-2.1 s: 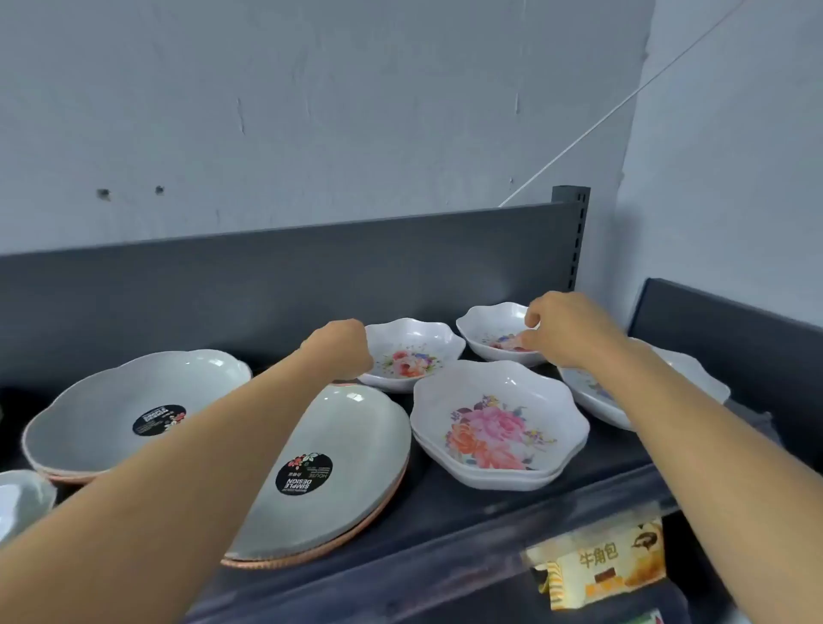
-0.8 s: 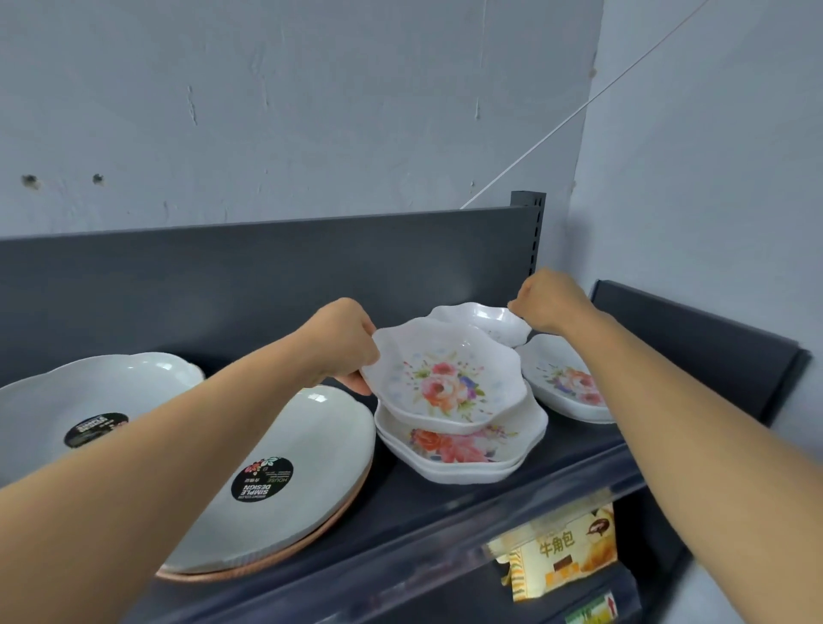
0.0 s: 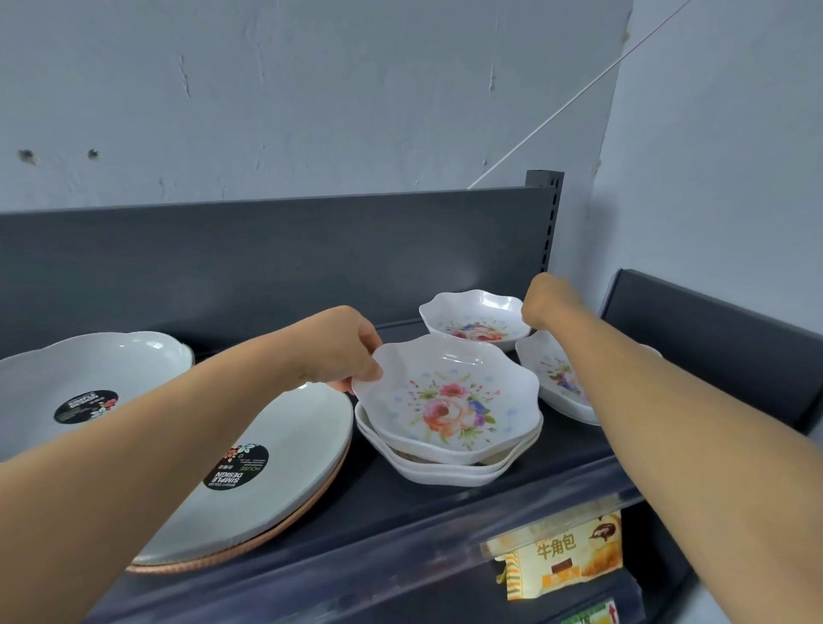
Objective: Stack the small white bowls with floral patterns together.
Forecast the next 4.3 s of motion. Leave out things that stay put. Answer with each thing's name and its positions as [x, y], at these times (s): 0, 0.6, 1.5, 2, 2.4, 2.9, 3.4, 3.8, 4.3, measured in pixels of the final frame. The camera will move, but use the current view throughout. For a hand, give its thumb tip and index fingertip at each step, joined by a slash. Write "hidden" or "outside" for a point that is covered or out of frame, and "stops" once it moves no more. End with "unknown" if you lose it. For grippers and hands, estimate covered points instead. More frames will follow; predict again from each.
small white floral bowl: [447, 399] [449, 398] [441, 447] [441, 447] [441, 447] [441, 447] hidden hidden hidden
small white floral bowl: [476, 320] [476, 279] [432, 409] [442, 400] [439, 414] [434, 434] [434, 434] hidden hidden
small white floral bowl: [566, 380] [566, 380] [566, 380] [590, 377] [592, 337] [467, 348] [448, 382] stops
left hand: [377, 368]/[382, 367] [369, 370]/[375, 373] [370, 369]/[371, 369] [372, 358]/[375, 348] unknown
right hand: [545, 312]/[539, 314] [565, 279]/[565, 277] [560, 379]/[543, 374] [678, 395]/[677, 396] [679, 364]/[671, 354] [579, 330]/[569, 357] [543, 366]/[544, 389] [546, 381]/[548, 405] [545, 378]/[536, 384]

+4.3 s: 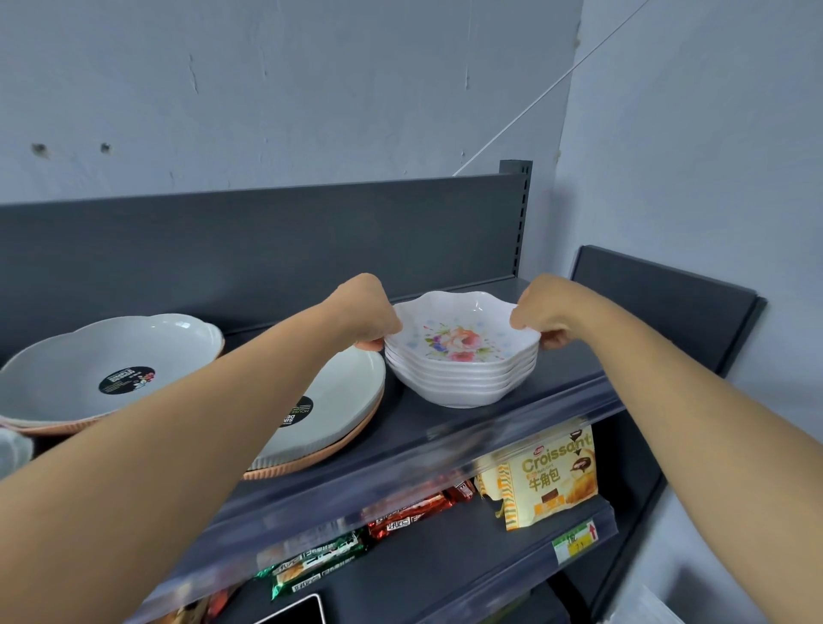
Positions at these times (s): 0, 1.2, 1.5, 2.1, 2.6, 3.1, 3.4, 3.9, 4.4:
small white floral bowl: [460, 332] [351, 335] [351, 335] [351, 335] [351, 335] [351, 335] [351, 335] hidden hidden
small white bowl with pink flowers: hidden hidden outside outside outside [255, 286] [451, 262] [472, 306] [472, 306]
left hand: [386, 325]/[387, 327] [205, 292]/[207, 288] outside outside outside [160, 292]/[164, 284] [369, 266]/[366, 266] [380, 286]/[381, 292] outside
right hand: [533, 324]/[527, 328] [280, 295]/[299, 288] outside outside outside [386, 261]/[374, 268] [550, 245]/[545, 250] [541, 267]/[537, 270] outside/[15, 315]

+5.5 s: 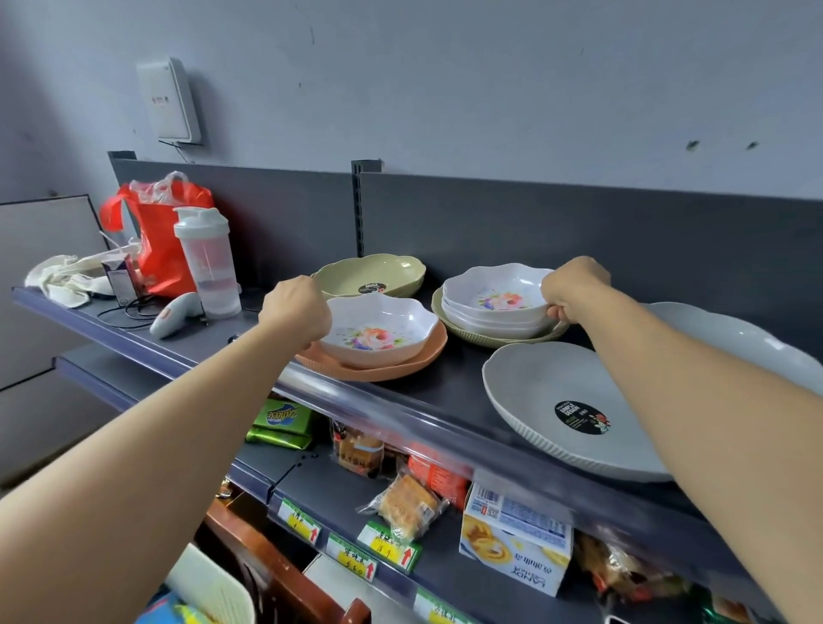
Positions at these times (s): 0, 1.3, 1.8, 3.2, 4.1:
small white floral bowl: [373, 331] outside outside outside outside
small white floral bowl: [499, 292] outside outside outside hidden
left hand: [306, 319]/[309, 320] outside outside outside outside

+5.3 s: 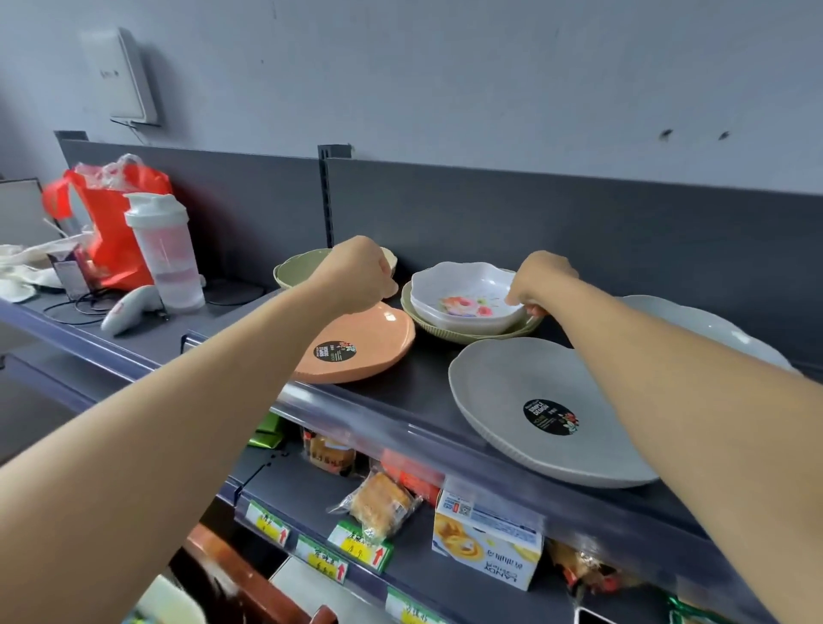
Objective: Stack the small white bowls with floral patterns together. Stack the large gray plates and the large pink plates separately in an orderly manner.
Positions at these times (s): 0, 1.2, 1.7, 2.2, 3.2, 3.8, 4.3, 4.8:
small white floral bowl: [468, 293] [606, 225] outside outside outside hidden hidden hidden
small white floral bowl: [468, 325] [480, 256] outside outside outside outside outside outside
left hand: [389, 285]/[390, 288] [409, 253]/[420, 262] [689, 238]/[708, 249] outside outside outside outside [680, 344]/[671, 347]
right hand: [523, 298]/[526, 300] [708, 240]/[689, 239] outside unknown

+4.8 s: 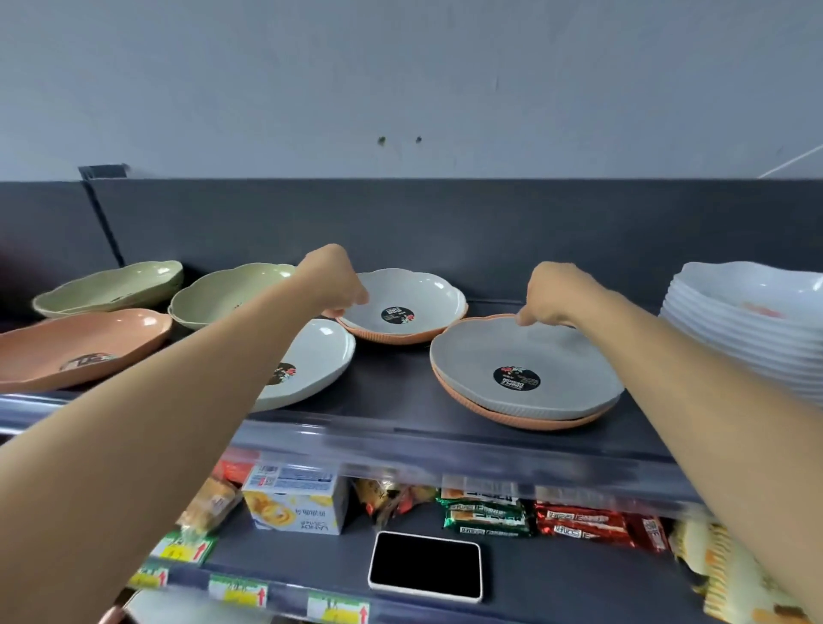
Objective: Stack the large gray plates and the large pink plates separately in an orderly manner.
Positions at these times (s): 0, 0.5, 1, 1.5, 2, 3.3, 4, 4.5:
large gray plate: [525, 367] [530, 371] [529, 366] [483, 294] [430, 277] [375, 294] [360, 296] [353, 312]
large gray plate: [298, 364] [298, 364] [298, 364] [298, 364] [298, 364] [266, 365] [247, 352] [327, 273]
left hand: [355, 297]/[351, 300] [356, 304]/[344, 302] [389, 302]/[378, 300] [339, 292]/[328, 290] [321, 286]/[319, 290] [226, 348]/[211, 330] [171, 313]/[167, 313] [253, 278]/[248, 271]
right hand: [525, 320]/[543, 314] [552, 346]/[573, 335] [571, 318]/[583, 323] [565, 271]/[570, 275] [524, 263]/[520, 267] [466, 298]/[464, 293] [461, 293]/[462, 295] [455, 268]/[454, 292]

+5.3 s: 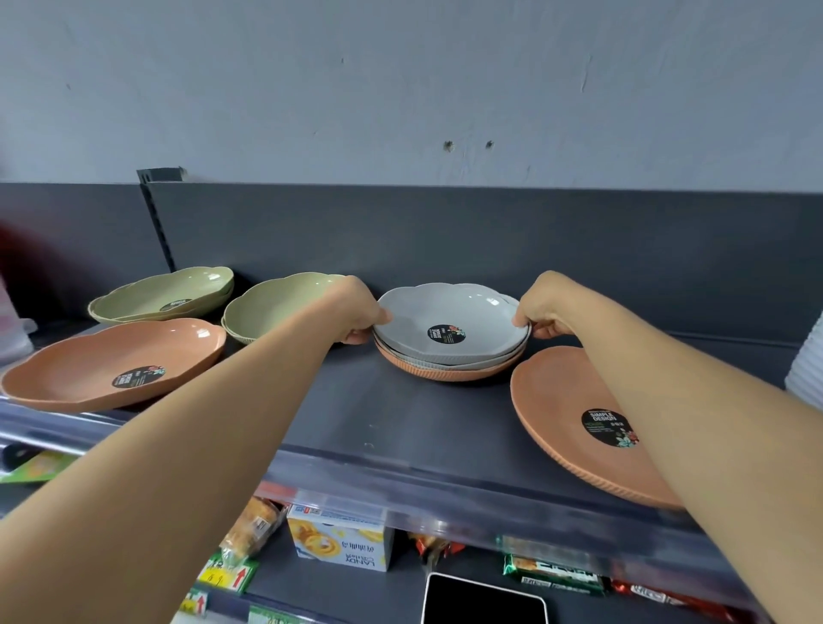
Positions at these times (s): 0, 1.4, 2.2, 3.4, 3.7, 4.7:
large gray plate: [453, 360] [447, 361] [424, 325] [397, 350] [419, 366] [435, 372]
large gray plate: [453, 367] [450, 366] [427, 331] [405, 354] [423, 372] [435, 383]
large gray plate: [451, 323] [449, 323] [426, 281] [411, 308] [431, 330] [435, 341]
large pink plate: [453, 374] [453, 374] [453, 374] [602, 410] [601, 471] [361, 294]
large pink plate: [598, 425] [598, 425] [598, 425] [598, 425] [610, 473] [446, 309]
left hand: [384, 315]/[371, 319] [376, 313]/[380, 310] [353, 299]/[363, 288] [349, 324]/[364, 303] [367, 339]/[379, 323] [271, 283]/[266, 290]
right hand: [519, 323]/[518, 314] [521, 325]/[534, 332] [549, 307]/[549, 320] [769, 366]/[771, 375] [810, 449]/[798, 468] [542, 285]/[532, 278]

